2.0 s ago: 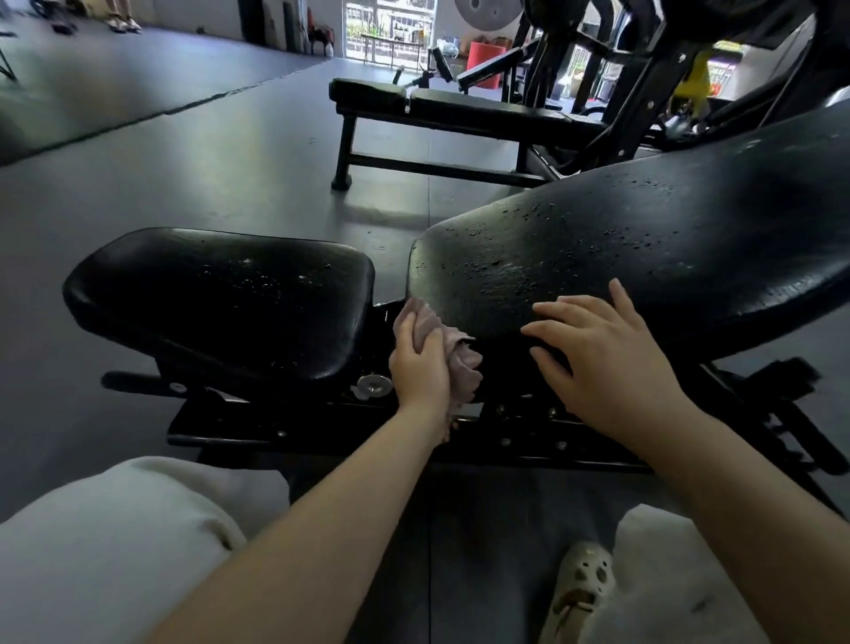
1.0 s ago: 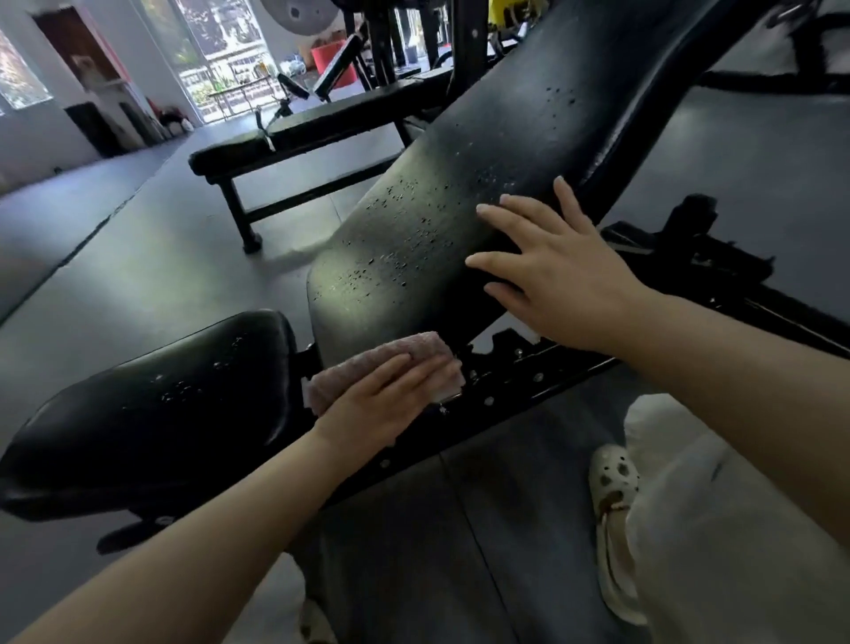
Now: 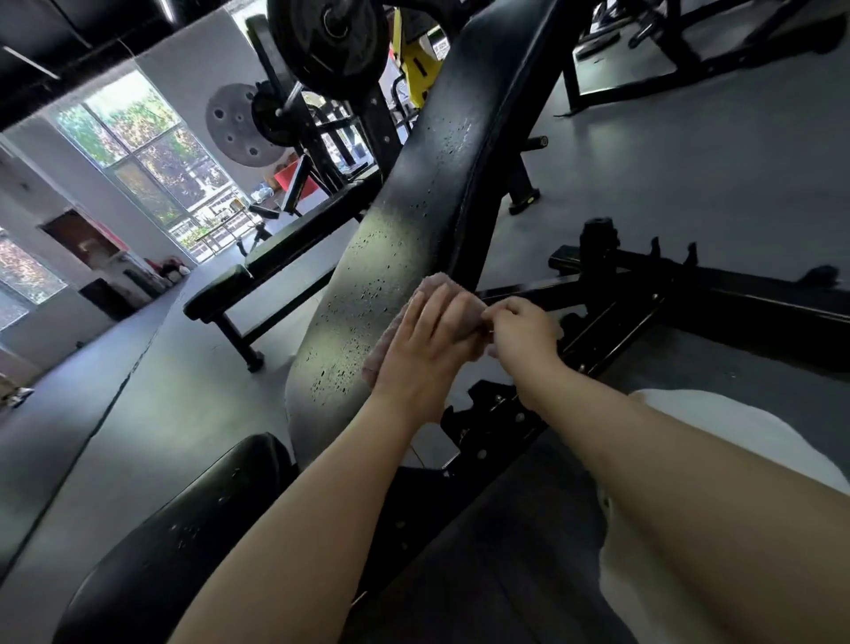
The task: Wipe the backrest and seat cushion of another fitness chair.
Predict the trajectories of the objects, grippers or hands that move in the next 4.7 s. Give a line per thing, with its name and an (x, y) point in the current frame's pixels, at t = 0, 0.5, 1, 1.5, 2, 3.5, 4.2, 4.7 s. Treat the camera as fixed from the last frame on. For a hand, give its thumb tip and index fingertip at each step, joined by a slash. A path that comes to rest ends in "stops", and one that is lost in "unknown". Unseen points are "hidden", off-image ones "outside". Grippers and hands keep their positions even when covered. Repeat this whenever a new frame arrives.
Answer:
pink cleaning cloth: (425, 319) (430, 337) (448, 291) (462, 240) (450, 284) (297, 484) (315, 421) (314, 478)
left hand: (444, 395)/(482, 320) (406, 399)/(405, 351) (413, 334)/(427, 302) (457, 311)/(420, 252) (394, 418)/(363, 363) (243, 610)/(228, 545) (215, 624)/(197, 554) (225, 616)/(213, 537)
right hand: (497, 310)/(480, 315) (415, 342)/(459, 315) (431, 281)/(490, 268) (443, 226)/(492, 193) (420, 284)/(492, 246) (300, 513)/(288, 469) (300, 454)/(284, 420) (274, 483)/(278, 476)

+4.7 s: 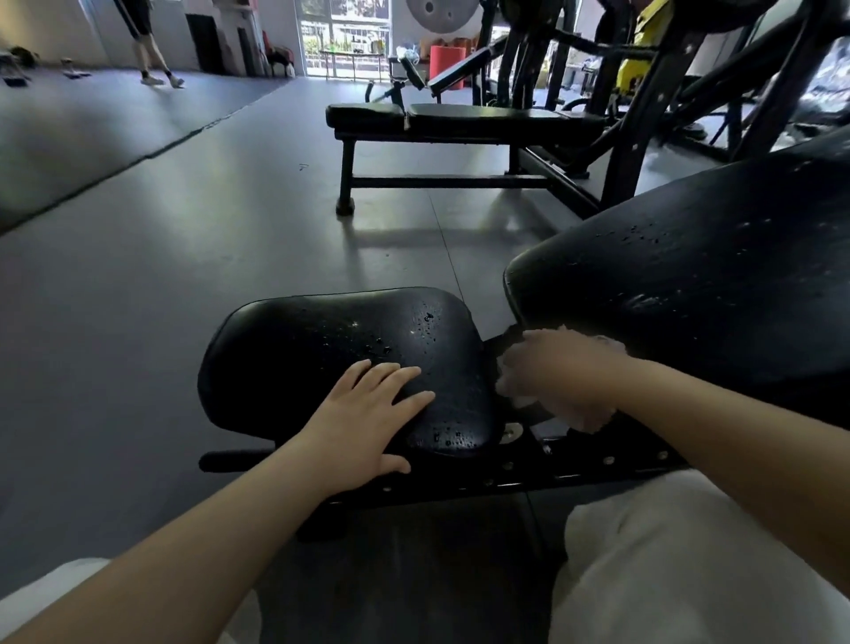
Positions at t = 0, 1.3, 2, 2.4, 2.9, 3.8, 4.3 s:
pink cleaning cloth: (564, 392) (463, 335) (476, 368) (475, 444) (450, 426) (238, 375) (260, 348)
left hand: (420, 458)/(441, 374) (377, 498)/(410, 422) (387, 475)/(420, 408) (403, 457)/(430, 388) (289, 435)/(311, 367) (158, 431)/(137, 372) (255, 340)/(234, 316)
right hand: (519, 366)/(505, 358) (454, 337)/(460, 326) (477, 376)/(483, 346) (424, 455)/(487, 420) (475, 484)/(419, 440) (198, 433)/(156, 383) (315, 384)/(315, 375)

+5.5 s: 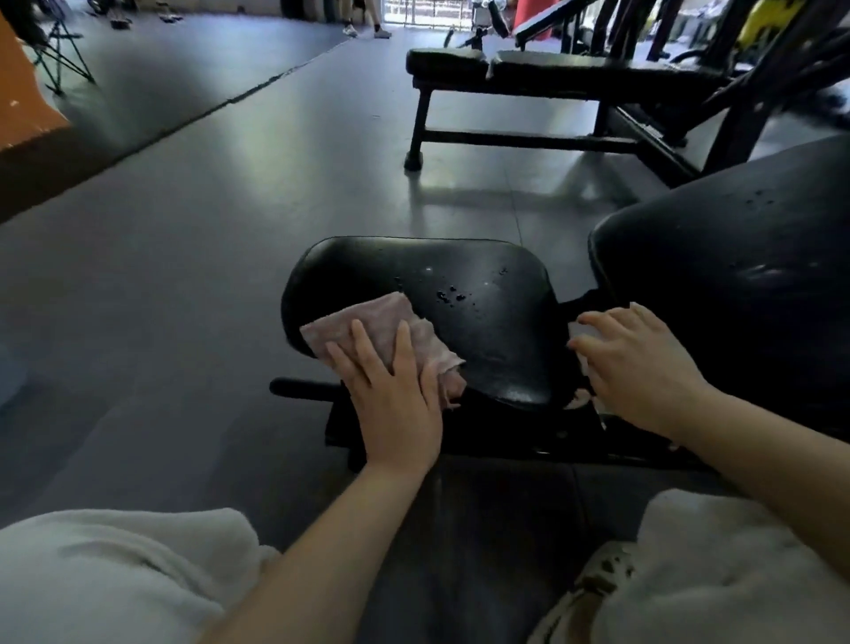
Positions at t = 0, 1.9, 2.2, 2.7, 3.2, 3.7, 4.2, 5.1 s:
pink cleaning cloth: (382, 343) (382, 357) (346, 340) (301, 316) (318, 299) (310, 267) (340, 260) (369, 253)
left hand: (429, 359)/(403, 323) (349, 380)/(378, 378) (304, 341)/(339, 360) (266, 337)/(283, 347) (242, 281)/(276, 299) (298, 238)/(345, 226) (365, 239)/(395, 243) (386, 228)/(412, 227)
right hand: (607, 387)/(590, 361) (452, 336)/(446, 326) (386, 346)/(399, 319) (292, 316)/(327, 315) (288, 378)/(304, 329) (284, 290)/(296, 238) (301, 260)/(326, 277) (355, 252)/(393, 230)

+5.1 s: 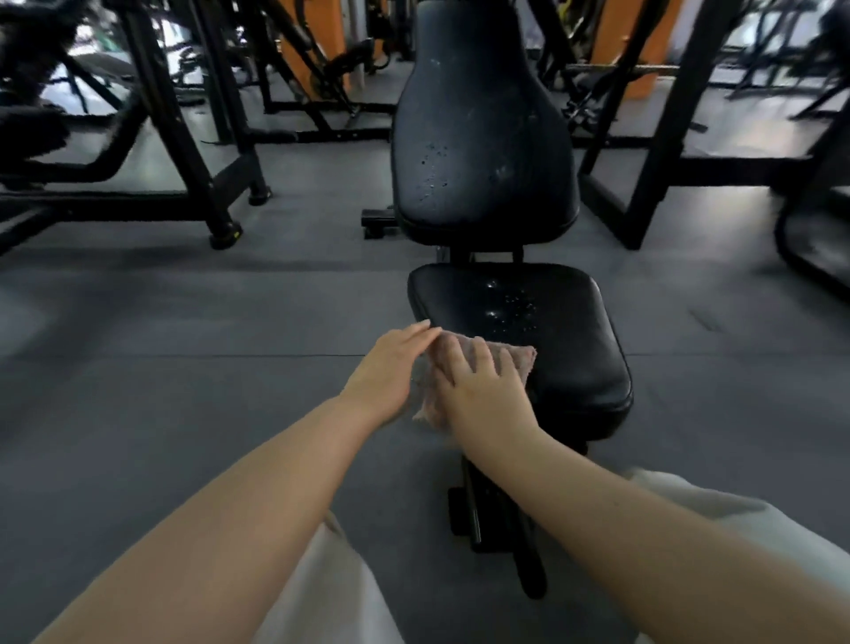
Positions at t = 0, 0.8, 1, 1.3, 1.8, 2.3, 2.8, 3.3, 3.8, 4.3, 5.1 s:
pink cleaning cloth: (471, 369) (475, 359) (462, 347) (442, 323) (427, 293) (430, 281) (437, 273) (448, 277) (521, 280) (543, 281) (436, 269)
left hand: (391, 370)/(435, 321) (418, 357)/(447, 341) (387, 320)/(429, 284) (417, 278)/(425, 262) (419, 229)/(435, 272) (430, 219)/(432, 264) (422, 238)/(427, 250) (449, 271)/(455, 254) (519, 271)/(525, 259) (539, 274)/(555, 262) (436, 273)/(444, 258)
right hand: (436, 406)/(431, 344) (446, 386)/(452, 322) (440, 378)/(438, 312) (421, 350)/(420, 296) (404, 310)/(404, 266) (403, 307)/(409, 257) (405, 281)/(430, 245) (439, 276)/(449, 280) (453, 285)/(454, 282) (458, 288)/(455, 282) (453, 296)/(456, 285)

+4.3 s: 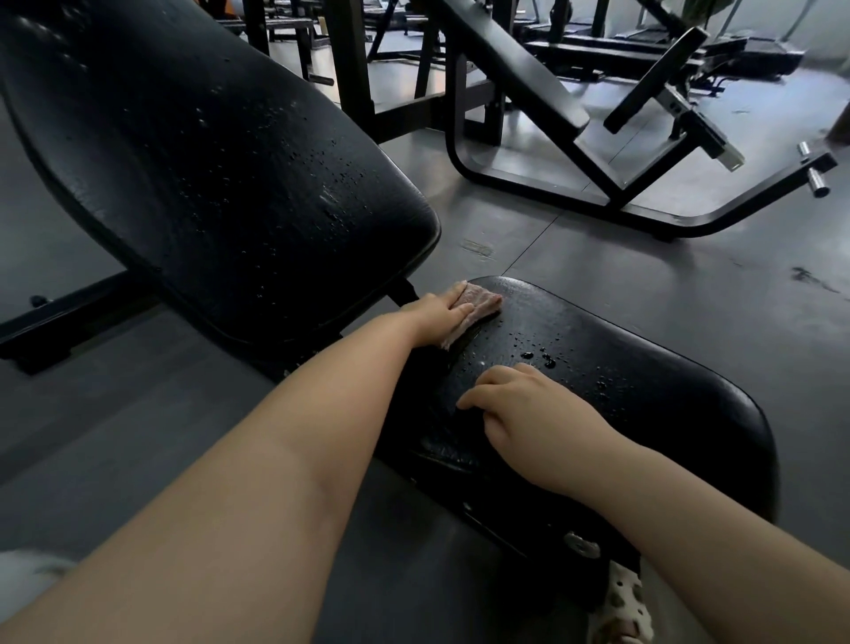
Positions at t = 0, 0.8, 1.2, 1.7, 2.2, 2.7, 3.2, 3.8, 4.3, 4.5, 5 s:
pink cleaning cloth: (469, 309) (382, 390) (379, 395) (390, 450) (415, 431) (461, 442) (609, 489) (635, 517) (667, 390) (662, 365) (663, 396)
left hand: (469, 306)/(459, 281) (400, 398)/(372, 364) (389, 385)/(362, 370) (478, 511)/(407, 436) (322, 461)/(351, 390) (351, 488)/(394, 421) (405, 518)/(478, 454) (429, 511)/(484, 457) (424, 481)/(482, 413) (427, 456)/(460, 393) (399, 486)/(434, 422)
right hand: (481, 404)/(443, 392) (480, 418)/(446, 395) (486, 424)/(448, 393) (414, 460)/(383, 439) (411, 500)/(405, 455) (462, 484)/(433, 451) (619, 531)/(596, 504) (625, 554)/(613, 479) (640, 395)/(668, 358) (638, 367)/(669, 337) (644, 407)/(675, 355)

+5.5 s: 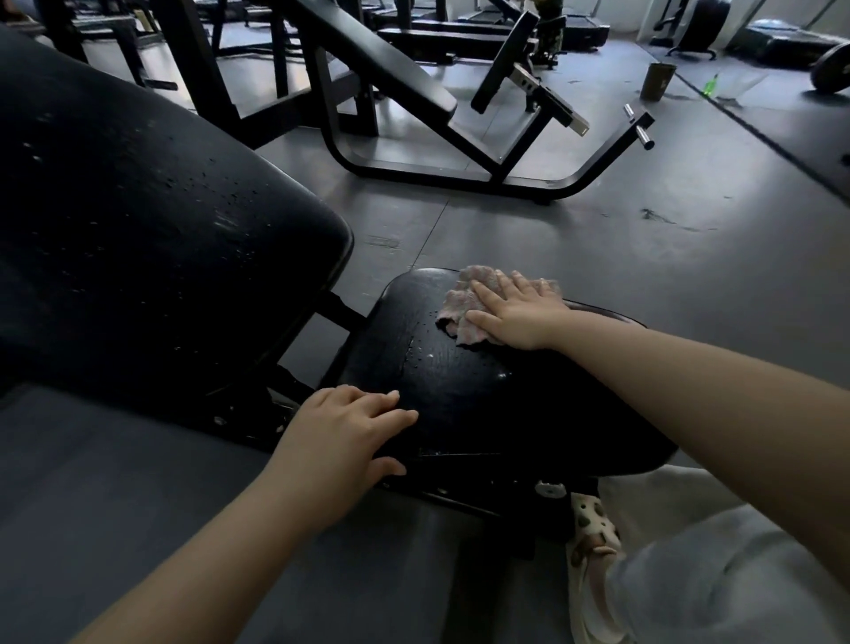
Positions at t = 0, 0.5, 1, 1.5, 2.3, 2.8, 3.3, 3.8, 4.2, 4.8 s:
pink cleaning cloth: (481, 304) (407, 288) (473, 312) (572, 391) (523, 413) (507, 321) (585, 380) (476, 391) (362, 396) (378, 371)
left hand: (389, 492)/(406, 421) (393, 496)/(408, 424) (391, 487)/(402, 419) (388, 485)/(402, 418) (388, 487)/(401, 420) (389, 486)/(403, 421) (389, 497)/(403, 429) (377, 455)/(401, 388) (292, 406)/(306, 348) (416, 379)/(405, 338)
right hand: (468, 312)/(475, 279) (379, 302)/(388, 275) (462, 321)/(456, 289) (588, 425)/(553, 347) (529, 450)/(493, 373) (478, 335)/(481, 298) (571, 393)/(562, 338) (448, 411)/(447, 352) (326, 428)/(323, 371) (453, 381)/(448, 339)

